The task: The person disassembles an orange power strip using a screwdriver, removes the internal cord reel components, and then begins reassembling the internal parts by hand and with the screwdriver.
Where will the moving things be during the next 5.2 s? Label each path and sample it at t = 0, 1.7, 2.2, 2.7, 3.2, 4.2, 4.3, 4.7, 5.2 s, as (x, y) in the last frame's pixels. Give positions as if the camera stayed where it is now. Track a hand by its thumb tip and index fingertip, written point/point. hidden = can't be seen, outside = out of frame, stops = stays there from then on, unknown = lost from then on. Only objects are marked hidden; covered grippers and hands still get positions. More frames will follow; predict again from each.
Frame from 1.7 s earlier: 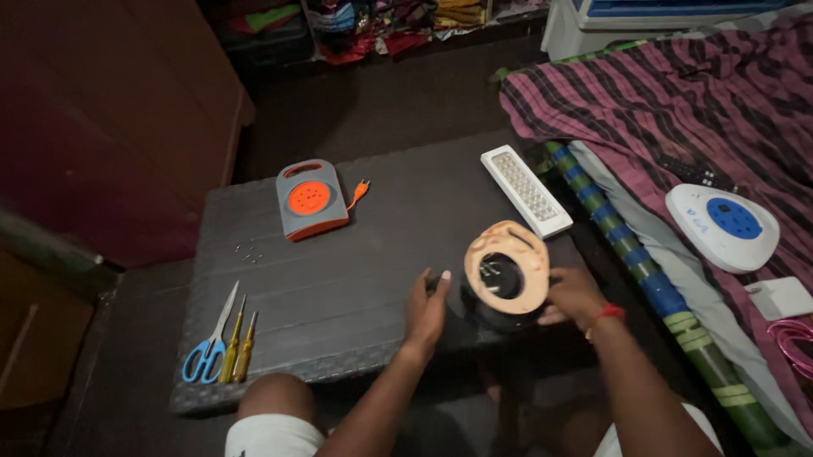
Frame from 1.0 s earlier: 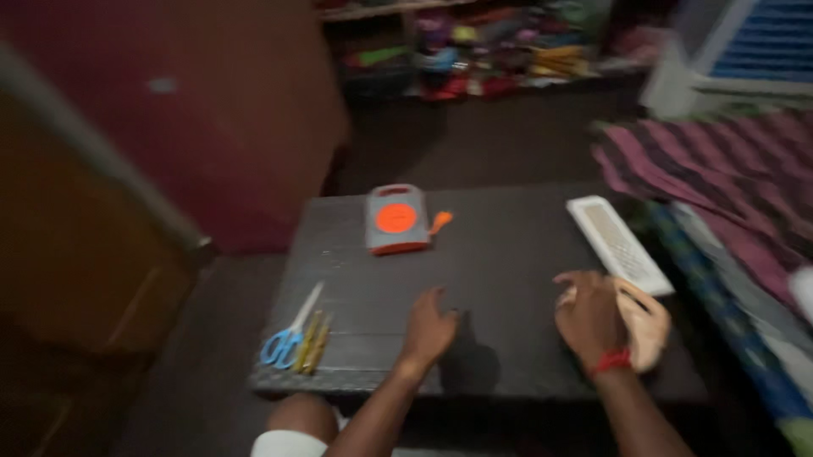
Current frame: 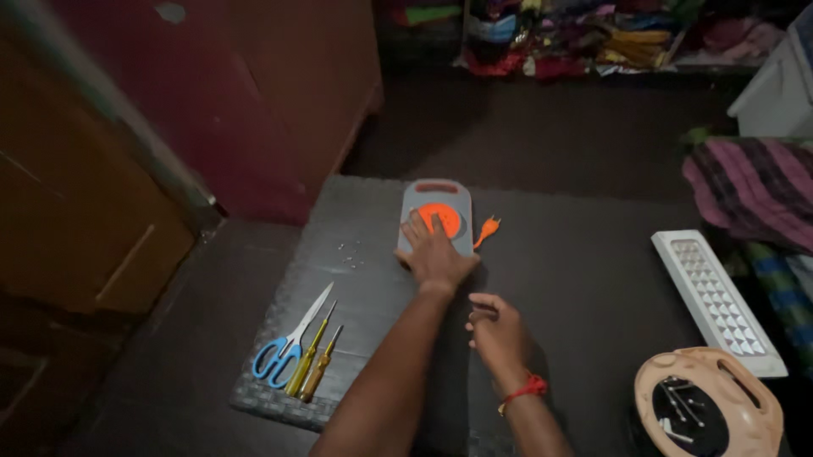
orange and grey power strip: (437, 222) (441, 331) (433, 322) (432, 319) (432, 319) (432, 319) (432, 319) (471, 319) (467, 312)
long yellow screwdriver: (309, 354) (309, 354) (309, 354) (309, 354) (337, 313) (480, 292) (537, 286) (583, 298) (565, 309)
short amber screwdriver: (321, 364) (321, 364) (321, 364) (321, 364) (321, 364) (379, 320) (348, 338) stops
left hand: (475, 260)/(431, 216) (408, 302)/(393, 306) (346, 300)/(340, 283) (326, 330)/(318, 327) (318, 326)/(315, 330) (391, 306)/(392, 313) (407, 311)/(408, 311) (501, 356)/(492, 304) (503, 361)/(478, 304)
right hand: (477, 316)/(472, 299) (494, 312)/(507, 317) (443, 312)/(440, 300) (363, 348)/(354, 328) (339, 370)/(334, 354) (454, 289)/(449, 289) (532, 277)/(513, 281) (569, 284)/(585, 267) (557, 298)/(596, 260)

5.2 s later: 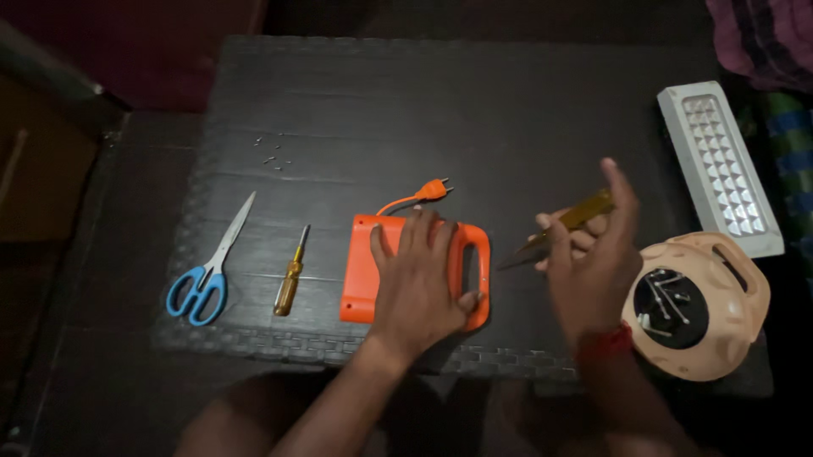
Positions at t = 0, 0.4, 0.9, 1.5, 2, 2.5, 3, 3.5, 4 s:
orange and grey power strip: (415, 272) (413, 269) (409, 270) (410, 271) (409, 274) (409, 275) (406, 283) (401, 284) (403, 278)
long yellow screwdriver: (563, 226) (543, 233) (537, 229) (533, 230) (523, 232) (510, 238) (506, 243) (492, 247) (484, 233)
left hand: (480, 292)/(449, 224) (446, 256)/(436, 212) (442, 251)/(427, 210) (442, 252)/(426, 211) (442, 252)/(426, 212) (440, 253)/(425, 213) (442, 254)/(426, 214) (447, 251)/(431, 215) (448, 251)/(430, 213)
right hand: (553, 213)/(614, 158) (537, 217)/(577, 172) (529, 218)/(563, 171) (531, 217)/(558, 173) (522, 219)/(539, 178) (498, 227)/(506, 192) (524, 225)/(502, 190) (497, 220)/(506, 186) (494, 213)/(467, 202)

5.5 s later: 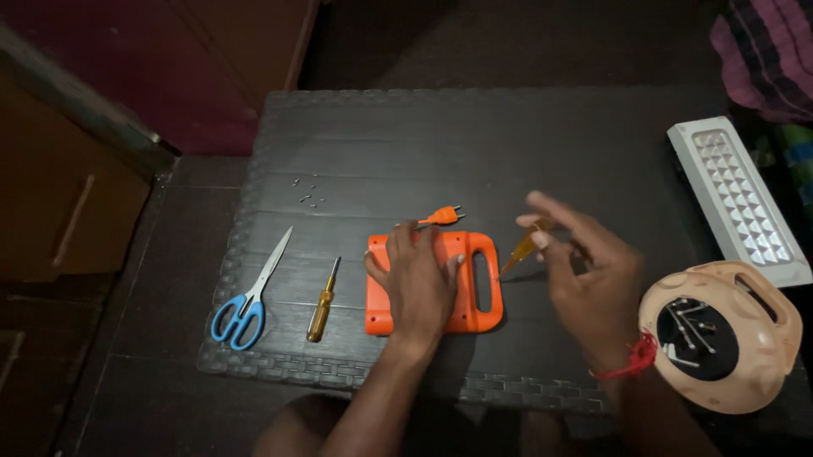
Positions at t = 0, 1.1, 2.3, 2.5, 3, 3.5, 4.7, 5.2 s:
long yellow screwdriver: (525, 248) (511, 249) (510, 246) (510, 247) (513, 251) (512, 250) (519, 249) (552, 248)
left hand: (458, 261)/(435, 229) (480, 291)/(476, 265) (483, 280)/(475, 274) (481, 283)/(475, 274) (482, 285)/(479, 276) (484, 286)/(483, 276) (483, 284)/(484, 276) (484, 275)/(477, 271)
right hand: (536, 233)/(527, 209) (525, 237)/(501, 217) (522, 236)/(506, 208) (521, 240)/(498, 217) (530, 244)/(501, 217) (521, 234)/(502, 222) (528, 231)/(517, 209) (593, 207)/(571, 187)

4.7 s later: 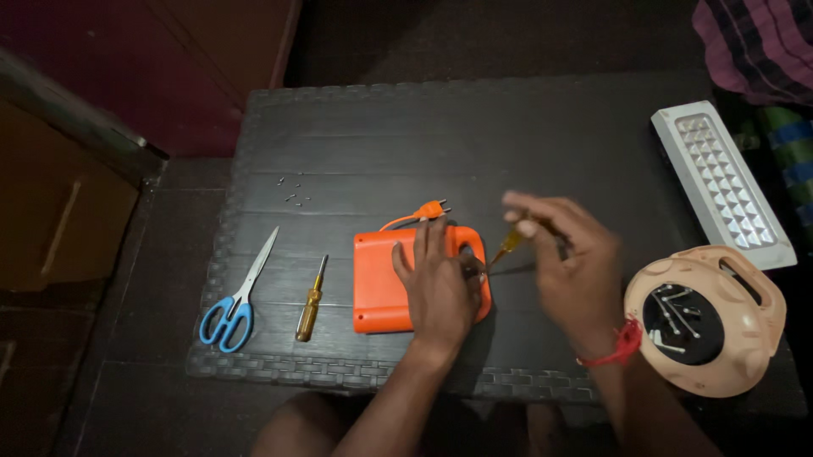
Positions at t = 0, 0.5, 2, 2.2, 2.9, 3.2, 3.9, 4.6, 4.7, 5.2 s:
orange and grey power strip: (419, 279) (419, 281) (432, 275) (437, 275) (442, 280) (442, 280) (442, 280) (436, 283) (435, 280) (469, 282)
long yellow screwdriver: (511, 241) (543, 239) (558, 250) (567, 250) (510, 302) (502, 303) (514, 293) (533, 274) (537, 274) (540, 265)
small metal screw: hidden (506, 262) hidden hidden (447, 240) (340, 204) (303, 206) (304, 217) (304, 218) (305, 227)
left hand: (476, 278)/(477, 270) (477, 269)/(470, 265) (424, 255)/(426, 227) (425, 253)/(425, 227) (442, 235)/(444, 230) (350, 209)/(350, 203) (307, 209)/(305, 204) (412, 251)/(397, 227) (428, 271)/(404, 230) (450, 269)/(410, 261)
right hand: (519, 223)/(507, 201) (582, 196)/(561, 177) (537, 253)/(532, 251) (536, 245)/(535, 247) (468, 238)/(461, 244) (477, 235)/(464, 234) (488, 229)/(477, 227) (567, 204)/(534, 209) (568, 203)/(535, 209) (576, 199)/(558, 205)

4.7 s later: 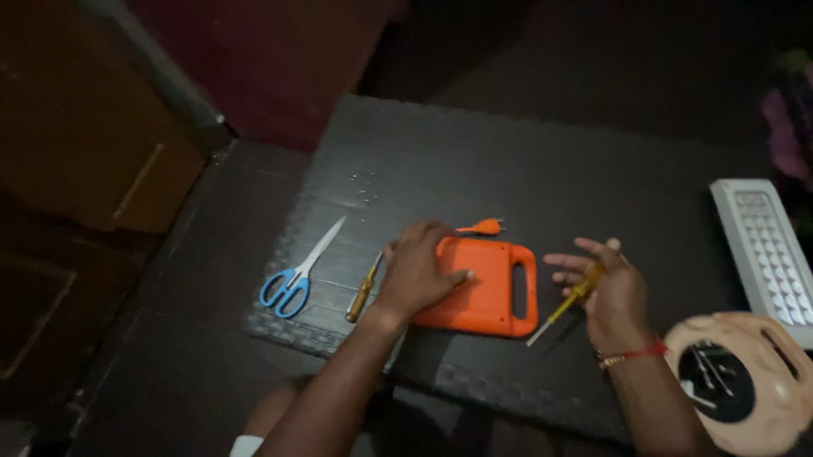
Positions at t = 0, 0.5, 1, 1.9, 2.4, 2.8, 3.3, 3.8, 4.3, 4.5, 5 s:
orange and grey power strip: (474, 287) (504, 295) (507, 304) (507, 294) (511, 288) (511, 290) (499, 284) (498, 285) (499, 283) (498, 282) (504, 278)
long yellow screwdriver: (569, 301) (572, 294) (555, 210) (556, 209) (574, 200) (590, 211) (600, 206) (598, 213) (602, 210) (603, 211) (607, 229)
left hand: (468, 278)/(451, 237) (488, 281)/(450, 267) (508, 233)/(501, 241) (505, 269)/(485, 258) (501, 258)/(494, 239) (502, 259)/(491, 239) (493, 239)/(484, 234) (494, 240)/(480, 232) (495, 240)/(481, 232) (496, 241)/(482, 232) (494, 231)/(485, 225)
right hand: (611, 240)/(577, 241) (618, 238)/(599, 241) (577, 240)/(576, 237) (564, 242)/(566, 228) (575, 239)/(577, 217) (594, 239)/(585, 220) (605, 236)/(586, 213) (601, 242)/(583, 218) (604, 237)/(586, 215) (605, 238)/(585, 217) (605, 243)/(587, 242)

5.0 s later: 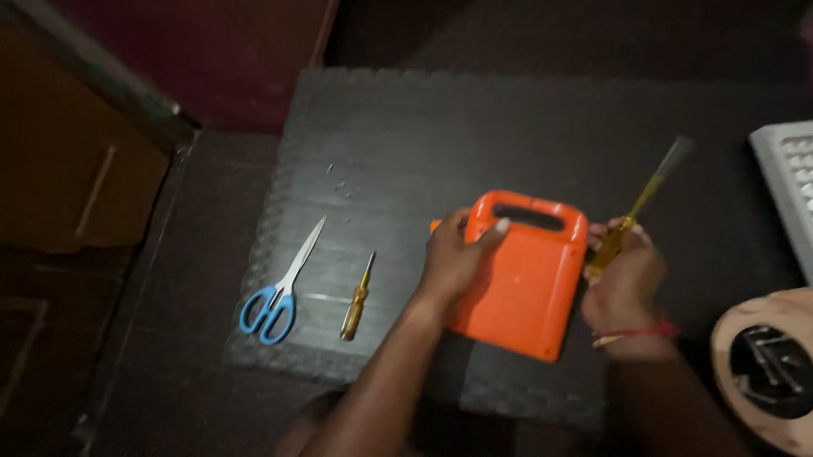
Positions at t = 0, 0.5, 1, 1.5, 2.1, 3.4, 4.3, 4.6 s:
orange and grey power strip: (520, 274) (552, 240) (571, 224) (570, 230) (549, 243) (540, 320) (535, 340) (531, 340)
long yellow screwdriver: (638, 207) (672, 223) (691, 244) (684, 251) (610, 196) (595, 233) (530, 248) (527, 245)
left hand: (506, 222)/(493, 213) (458, 192)/(471, 192) (514, 242)/(500, 226) (514, 245)/(498, 234) (503, 248)/(488, 241) (537, 280)/(522, 257) (529, 291)/(510, 281) (527, 290)/(507, 278)
right hand: (636, 223)/(613, 223) (611, 213)/(625, 226) (643, 216)/(649, 225) (637, 226)/(640, 231) (615, 217)/(607, 226) (600, 226)/(606, 207) (530, 220)/(538, 194) (539, 217)/(530, 195)

